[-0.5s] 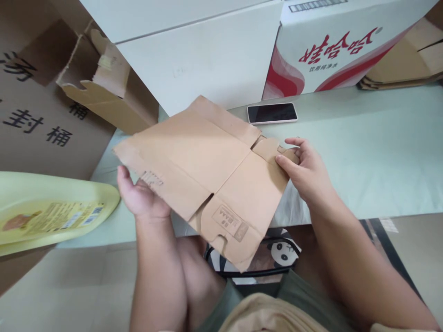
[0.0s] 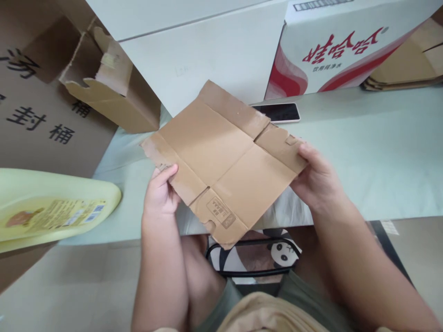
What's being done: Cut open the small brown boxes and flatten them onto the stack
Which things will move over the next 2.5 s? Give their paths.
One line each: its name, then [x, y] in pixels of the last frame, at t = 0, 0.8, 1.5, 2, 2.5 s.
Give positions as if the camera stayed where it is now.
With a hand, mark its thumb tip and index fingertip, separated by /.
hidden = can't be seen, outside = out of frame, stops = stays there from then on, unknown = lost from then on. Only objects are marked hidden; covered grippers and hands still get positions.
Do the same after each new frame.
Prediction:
small brown cardboard box: [223, 161] [226, 155] [263, 91] [267, 85] outside
left hand: [180, 166]/[173, 161] [181, 162]/[176, 157] [305, 320]/[310, 280] outside [251, 319]/[284, 279]
right hand: [288, 148]/[282, 143] [264, 169]/[263, 172] [285, 148]/[277, 154] [300, 144]/[291, 159] outside

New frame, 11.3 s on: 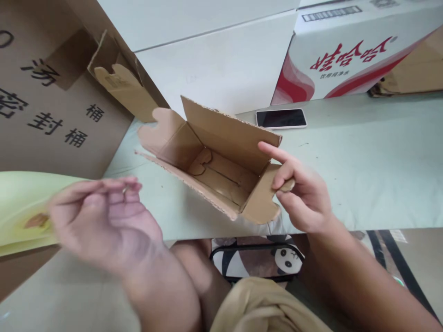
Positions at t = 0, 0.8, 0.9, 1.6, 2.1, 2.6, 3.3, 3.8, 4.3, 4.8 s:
small brown cardboard box: [211, 166] [213, 171] [215, 173] [203, 148] [226, 164] [215, 178] [219, 188] [243, 193] [252, 206] [248, 205]
white utility knife: [267, 174] [267, 174] [267, 174] [267, 174] [267, 174] [267, 174] [264, 167] [278, 148] [271, 188] [262, 191]
left hand: [109, 194]/[102, 182] [174, 166]/[161, 161] [179, 166]/[159, 153] unknown
right hand: [273, 190]/[278, 198] [267, 174]/[257, 160] [270, 178]/[254, 172] [276, 171]/[256, 144] [278, 189]/[253, 184] [250, 194]/[253, 194] [269, 174]/[264, 167] [278, 164]/[271, 157] [263, 194]/[253, 194] [265, 199]/[248, 192]

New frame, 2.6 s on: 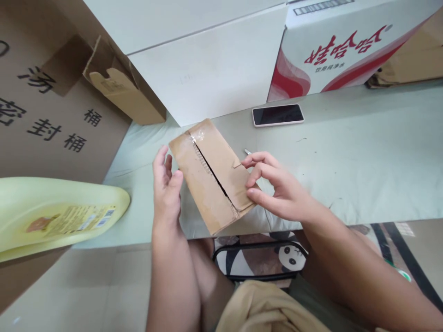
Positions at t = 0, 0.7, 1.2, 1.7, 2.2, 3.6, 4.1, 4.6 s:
small brown cardboard box: [212, 177] [218, 187] [240, 191] [248, 203] [245, 203] [231, 204] [197, 197] [218, 163]
white utility knife: [249, 155] [262, 164] [273, 144] [261, 184] [254, 188] [276, 155] [250, 157] hidden
left hand: [180, 173]/[165, 148] [187, 172]/[177, 151] [208, 176]/[196, 155] [227, 187]/[224, 165] [222, 184]/[224, 166] [172, 166]/[180, 169] unknown
right hand: [246, 190]/[249, 191] [267, 171]/[261, 164] [274, 160]/[267, 153] [258, 190]/[248, 190] [260, 195]/[243, 188] [267, 167]/[260, 156] [260, 160]/[249, 176] [266, 160]/[273, 136]

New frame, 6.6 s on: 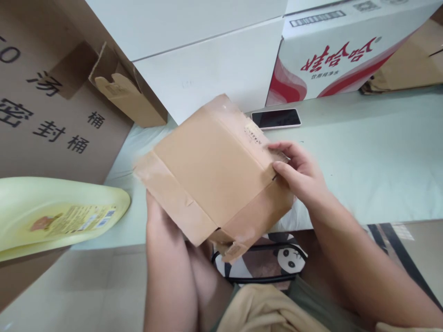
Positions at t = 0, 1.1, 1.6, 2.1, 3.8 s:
small brown cardboard box: [215, 177] [214, 172] [217, 167] [212, 135] outside
right hand: [272, 165]/[266, 152] [268, 159]/[275, 148] [251, 175]/[254, 176] [286, 149]/[274, 148] outside/[441, 59]

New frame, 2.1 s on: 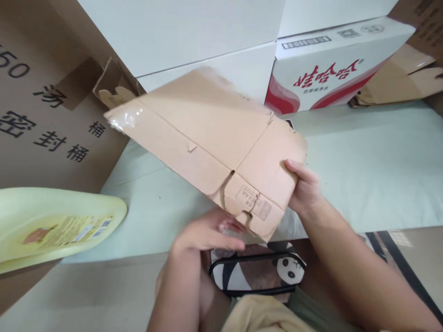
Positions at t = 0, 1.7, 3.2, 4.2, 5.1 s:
small brown cardboard box: [211, 148] [441, 44] [388, 83] stops
small brown cardboard box: [118, 90] [118, 90] [103, 101] [210, 158] [212, 178]
left hand: [251, 254]/[256, 230] [272, 249]/[273, 185] unknown
right hand: [281, 160]/[271, 159] [421, 84]/[419, 78] [133, 133]/[122, 124] [234, 200]/[242, 207] [267, 196]/[271, 203]

